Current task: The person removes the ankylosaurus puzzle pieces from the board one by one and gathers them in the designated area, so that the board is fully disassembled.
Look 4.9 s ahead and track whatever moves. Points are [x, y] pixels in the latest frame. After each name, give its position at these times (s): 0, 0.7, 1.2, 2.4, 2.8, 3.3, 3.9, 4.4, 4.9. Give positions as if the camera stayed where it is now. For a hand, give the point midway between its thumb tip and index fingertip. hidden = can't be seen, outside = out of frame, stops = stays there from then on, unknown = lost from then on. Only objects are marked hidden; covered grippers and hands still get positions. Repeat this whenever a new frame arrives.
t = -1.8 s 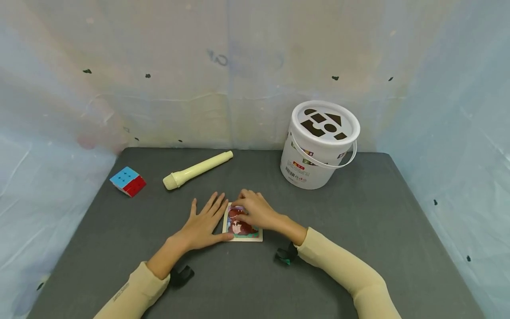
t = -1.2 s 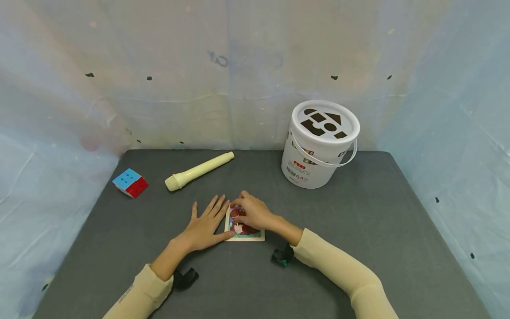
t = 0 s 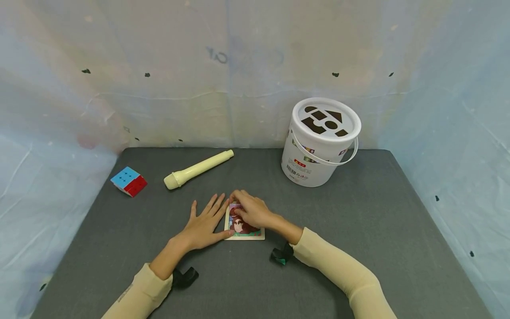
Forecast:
purple and brown corner puzzle piece: [235, 208] [234, 208] [233, 208] [235, 206] [259, 202] [272, 206] stops
right hand: [228, 207] [228, 208] [226, 209] [229, 206] [252, 200] [265, 204] [265, 206] stops

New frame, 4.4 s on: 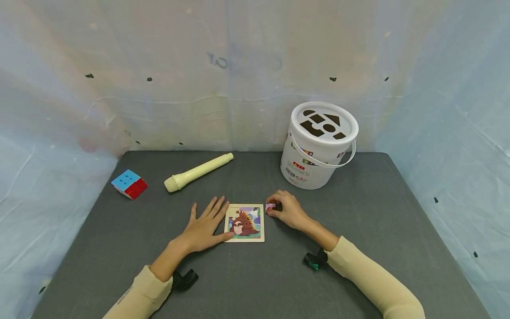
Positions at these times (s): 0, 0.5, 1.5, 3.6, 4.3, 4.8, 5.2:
right hand: [263, 210] [263, 209] [259, 206] [234, 217] stops

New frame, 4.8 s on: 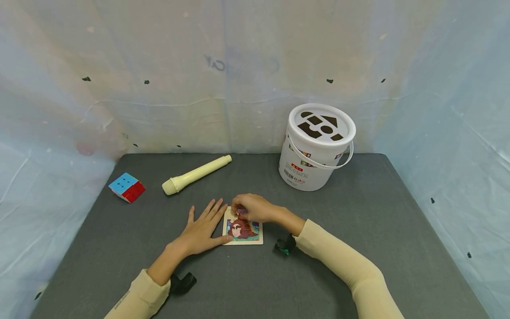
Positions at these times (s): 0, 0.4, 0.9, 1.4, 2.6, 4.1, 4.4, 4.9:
purple edge puzzle piece with orange spikes: [242, 213] [243, 213] [257, 207] [288, 208] [285, 211] hidden hidden hidden
right hand: [232, 217] [232, 216] [247, 210] [278, 210] [278, 212] [245, 215] [243, 219] [244, 221]

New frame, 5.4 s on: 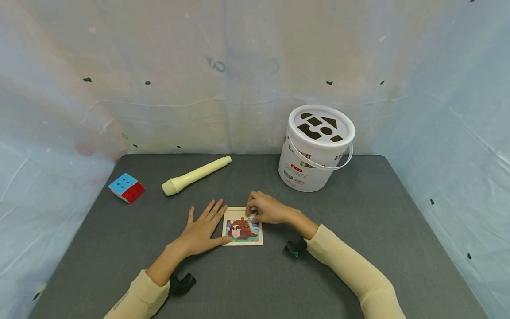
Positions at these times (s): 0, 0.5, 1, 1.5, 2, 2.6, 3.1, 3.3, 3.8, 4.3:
purple, white and green corner puzzle piece: [253, 214] [252, 214] [253, 214] [279, 203] [306, 208] [305, 211] stops
right hand: [246, 222] [244, 219] [244, 215] [274, 201] [301, 204] [300, 209] stops

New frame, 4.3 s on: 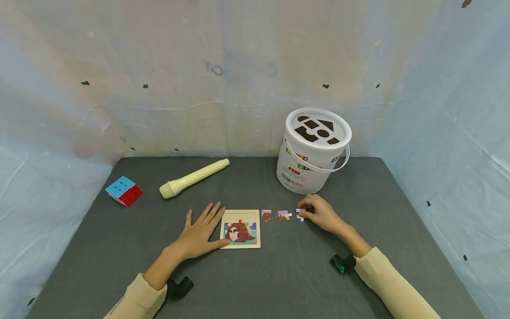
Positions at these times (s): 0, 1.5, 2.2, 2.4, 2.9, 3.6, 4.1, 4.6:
right hand: [295, 213] [241, 215] [223, 226] stops

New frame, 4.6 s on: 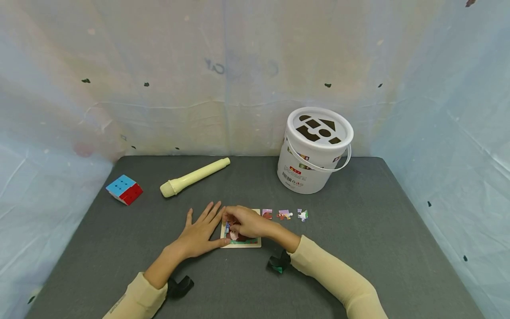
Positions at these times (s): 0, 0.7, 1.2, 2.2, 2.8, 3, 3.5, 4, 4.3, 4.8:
blue and brown edge puzzle piece: [230, 227] [232, 225] [233, 223] [266, 228] stops
right hand: [223, 226] [224, 224] [227, 222] [259, 226] [263, 230] stops

